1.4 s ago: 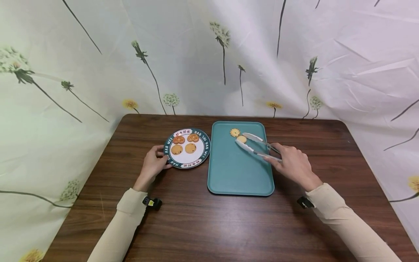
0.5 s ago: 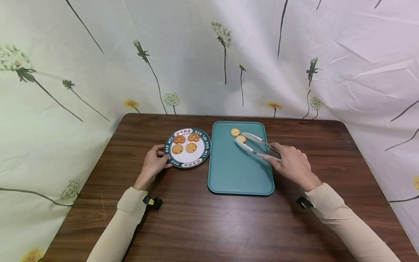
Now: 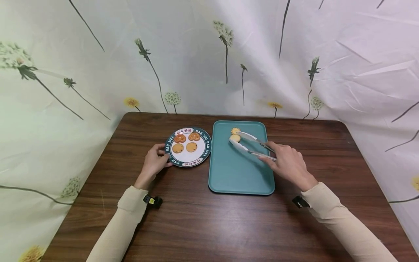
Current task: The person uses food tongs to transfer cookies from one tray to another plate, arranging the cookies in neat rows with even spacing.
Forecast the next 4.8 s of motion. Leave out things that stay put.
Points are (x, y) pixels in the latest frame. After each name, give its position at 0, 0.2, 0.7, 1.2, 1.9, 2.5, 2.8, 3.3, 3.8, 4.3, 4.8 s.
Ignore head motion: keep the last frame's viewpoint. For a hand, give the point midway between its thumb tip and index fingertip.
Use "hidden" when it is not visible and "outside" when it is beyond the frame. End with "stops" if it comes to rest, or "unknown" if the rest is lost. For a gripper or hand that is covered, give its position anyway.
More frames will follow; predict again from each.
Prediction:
white and metal food tongs: (252, 146) (249, 145) (239, 145) (227, 148) (216, 154) (207, 157) (201, 160) (199, 160) (196, 159) stops
pale yellow round cookie: (235, 138) (232, 138) (222, 138) (209, 142) (198, 148) (190, 153) (184, 156) (181, 157) stops
right hand: (253, 151) (250, 151) (240, 151) (228, 153) (217, 158) (209, 161) (204, 164) (201, 165) (199, 165) stops

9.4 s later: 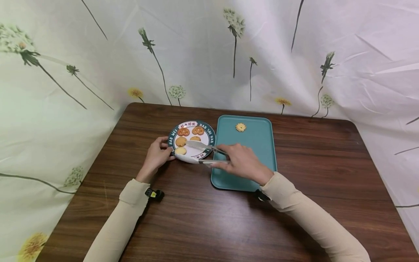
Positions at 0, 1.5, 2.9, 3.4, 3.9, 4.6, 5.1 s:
white and metal food tongs: (203, 154) (241, 138) (255, 134) stops
right hand: (205, 159) (240, 142) (255, 138) stops

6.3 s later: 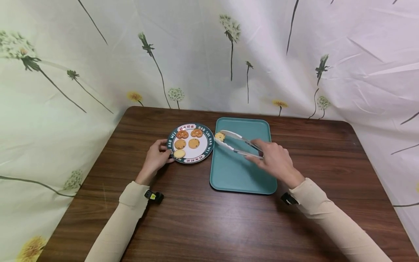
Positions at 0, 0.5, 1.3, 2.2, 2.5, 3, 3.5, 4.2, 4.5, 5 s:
white and metal food tongs: (238, 144) (229, 149) (218, 156) (211, 158) (211, 158) (210, 156) (211, 156) (212, 155) (216, 156) (228, 147)
pale yellow scalloped cookie with dark dot: (220, 137) (210, 141) (199, 149) (192, 153) stops
right hand: (239, 150) (230, 153) (220, 160) (212, 163) (212, 162) (213, 160) (213, 159) (214, 159) (216, 159) (228, 153)

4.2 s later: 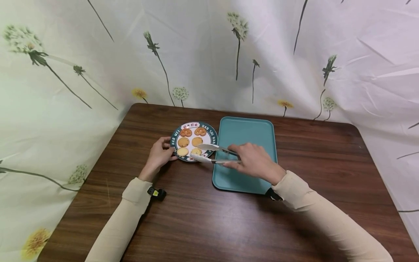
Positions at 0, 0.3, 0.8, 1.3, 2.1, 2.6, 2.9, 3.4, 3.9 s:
white and metal food tongs: (215, 154) (220, 155) (232, 146) (247, 142) (280, 138) (295, 140) (298, 142) stops
right hand: (217, 158) (220, 158) (232, 152) (247, 148) (277, 144) (291, 147) (295, 150) stops

